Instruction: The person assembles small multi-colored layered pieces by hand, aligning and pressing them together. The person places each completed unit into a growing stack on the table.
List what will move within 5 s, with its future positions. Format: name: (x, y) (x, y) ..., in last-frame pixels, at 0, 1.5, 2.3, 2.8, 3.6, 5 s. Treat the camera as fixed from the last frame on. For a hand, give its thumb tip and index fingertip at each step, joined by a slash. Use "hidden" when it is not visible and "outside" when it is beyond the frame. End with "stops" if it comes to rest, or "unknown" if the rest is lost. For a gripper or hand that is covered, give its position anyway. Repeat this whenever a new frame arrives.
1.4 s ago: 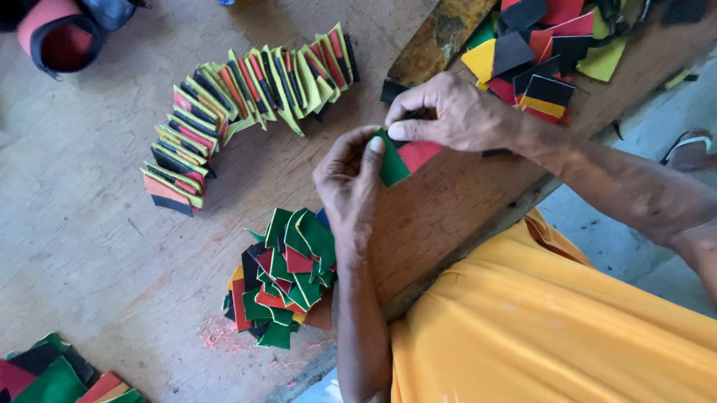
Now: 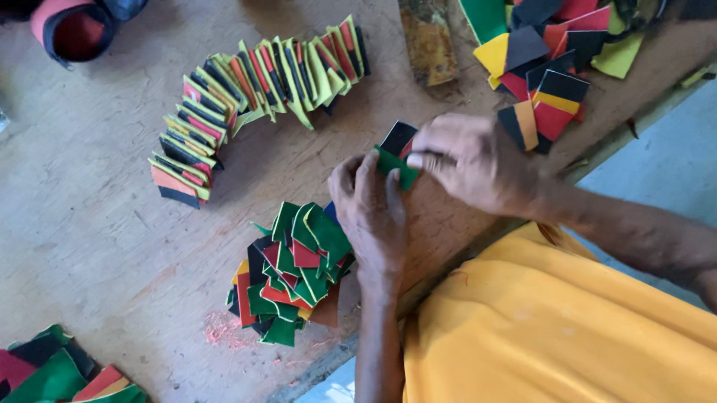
green, black and red leather patch: (399, 154) (411, 158) (424, 160) (416, 166) (426, 166) (374, 198)
left hand: (392, 174)/(375, 152) (396, 181)/(395, 160) (421, 180)/(396, 156) (422, 184)/(396, 158) (406, 181)/(397, 157) (351, 188)/(355, 162)
right hand: (419, 160)/(428, 148) (421, 196)/(422, 187) (454, 183)/(467, 171) (441, 181)/(438, 168) (480, 154)/(495, 146) (446, 158)/(431, 140)

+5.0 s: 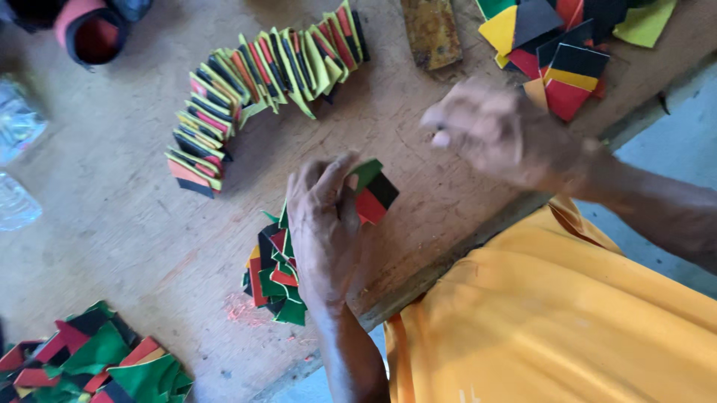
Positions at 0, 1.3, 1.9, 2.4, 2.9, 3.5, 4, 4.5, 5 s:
green, black and red leather patch: (373, 190) (328, 222) (328, 222) (328, 222) (328, 222) (328, 222) (328, 222) (328, 222) hidden
green leather piece: hidden hidden (374, 28) (388, 110) (382, 127) (390, 117) (374, 111) stops
black and yellow leather piece: hidden hidden hidden (387, 87) (389, 112) (423, 126) (442, 116) (400, 87) (401, 87)
left hand: (350, 181)/(352, 156) (366, 61)/(331, 24) (350, 77)/(326, 36) (369, 85)/(370, 59) (360, 93)/(376, 85) (387, 107)/(368, 80) (357, 104)/(344, 91) (364, 109)/(355, 87) (328, 103)/(360, 87)
right hand: (446, 148)/(430, 130) (362, 36)/(347, 20) (392, 20)/outside (419, 101)/(401, 85) (412, 109)/(375, 93) (433, 126)/(423, 117) (438, 139)/(427, 93) (412, 96)/(394, 58) (414, 87)/(391, 53)

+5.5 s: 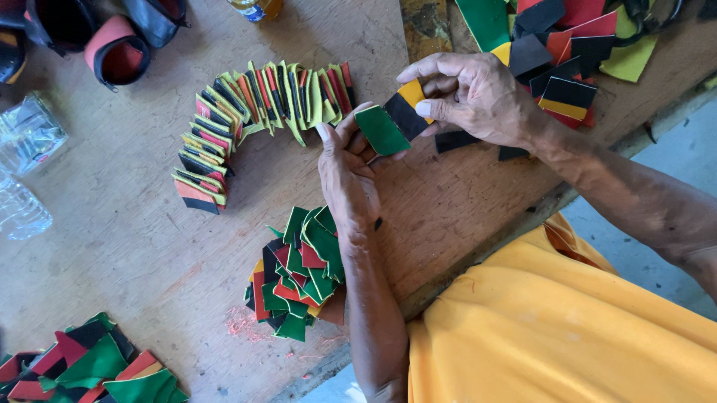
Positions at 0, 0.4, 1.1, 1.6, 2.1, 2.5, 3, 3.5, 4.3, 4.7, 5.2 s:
green leather piece: (382, 131) (382, 128) (385, 132) (389, 136) (392, 140) (393, 143) (397, 151) (388, 147) (387, 144) (383, 138) (384, 130)
black and yellow leather piece: (409, 109) (409, 107) (409, 106) (414, 114) (422, 119) (421, 121) (428, 126) (418, 124) (417, 126) (410, 116) (413, 110)
left hand: (317, 131)/(368, 109) (370, 127)/(369, 109) (375, 132)/(370, 111) (388, 133)/(379, 114) (386, 135)/(379, 121) (391, 135)/(385, 122) (395, 136)/(397, 132) (386, 132)/(382, 118) (388, 133)/(376, 116) (381, 127)/(373, 111) (390, 134)/(375, 112)
right hand: (420, 109)/(401, 79) (421, 107)/(402, 79) (420, 104)/(401, 77) (411, 119)/(408, 96) (405, 119)/(405, 107) (406, 125)/(403, 111) (405, 131)/(403, 123) (405, 128)/(398, 113) (400, 127)/(396, 113) (401, 134)/(394, 106) (408, 123)/(401, 95)

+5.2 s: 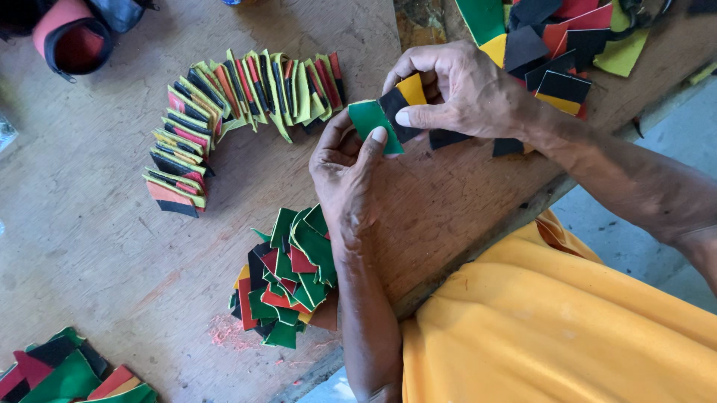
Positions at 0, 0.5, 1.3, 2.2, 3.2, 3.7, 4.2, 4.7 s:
green leather piece: (374, 128) (378, 129) (370, 125) (363, 116) stops
black and yellow leather piece: (404, 106) (409, 107) (401, 103) (393, 94) stops
right hand: (399, 120)/(392, 91) (401, 123)/(394, 102) (397, 138)/(388, 93) (395, 128)/(382, 89) (398, 126)/(386, 92) (391, 122)/(387, 105) (402, 126)/(385, 105) (393, 125)/(387, 102)

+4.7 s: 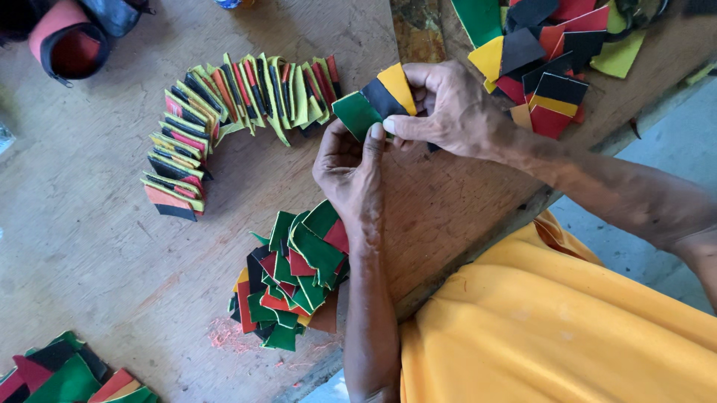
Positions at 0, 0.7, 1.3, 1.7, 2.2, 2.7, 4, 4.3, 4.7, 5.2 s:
green leather piece: (357, 116) (380, 139) (371, 139) (376, 142) (388, 147) (396, 160) stops
black and yellow leather piece: (389, 94) (403, 115) (402, 120) (408, 124) (418, 132) (422, 149) (409, 130) (406, 127) (410, 133) (416, 140)
small black rubbing tool: (443, 141) (443, 141) (443, 141) (443, 141) (443, 141) (449, 134) hidden hidden hidden (401, 109)
left hand: (378, 125)/(365, 114) (376, 129)/(374, 125) (366, 129)/(368, 122) (373, 130)/(373, 126) (389, 134)/(387, 126) (391, 155)/(375, 146) (406, 174)/(392, 156) (404, 174)/(391, 158) (406, 177)/(393, 160) (398, 185)/(400, 146)
right hand: (391, 126)/(386, 102) (389, 120)/(385, 107) (387, 120)/(384, 112) (390, 123)/(391, 116) (395, 124)/(396, 117) (442, 157)/(442, 125) (396, 153)/(406, 143) (395, 150)/(404, 141) (391, 151)/(400, 141) (401, 118)/(423, 110)

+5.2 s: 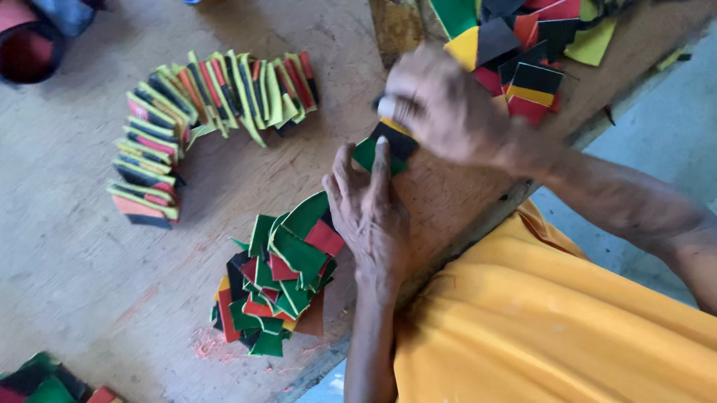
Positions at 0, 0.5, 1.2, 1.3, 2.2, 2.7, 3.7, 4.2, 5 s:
green leather piece: (375, 157) (376, 157) (379, 161) (384, 163) (329, 233) (329, 233) (329, 233) (329, 233) hidden
black and yellow leather piece: (395, 135) (386, 136) (394, 134) (403, 136) (351, 243) stops
small black rubbing tool: (379, 104) (360, 96) (416, 128) (414, 96) (464, 99) stops
row of stacked leather pieces: (193, 93) (193, 93) (193, 93) (193, 93) (193, 93) (202, 91) (225, 137) (222, 131) (222, 131)
red, black and lime leather pieces: hidden hidden hidden hidden hidden hidden (339, 61) (336, 61) (377, 26)
left hand: (381, 181)/(380, 142) (381, 166)/(359, 150) (383, 175)/(351, 151) (376, 173)/(360, 149) (314, 198)/(301, 157) (196, 97)/(104, 54) (370, 141)/(284, 25) (350, 110)/(307, 25) (333, 98)/(293, 19)
right hand: (379, 112)/(402, 103) (362, 110)/(383, 107) (417, 138)/(435, 128) (421, 107)/(434, 96) (369, 196)/(353, 179) (314, 79)/(313, 47) (343, 76)/(324, 31) (351, 63)/(323, 24) (384, 17)/outside

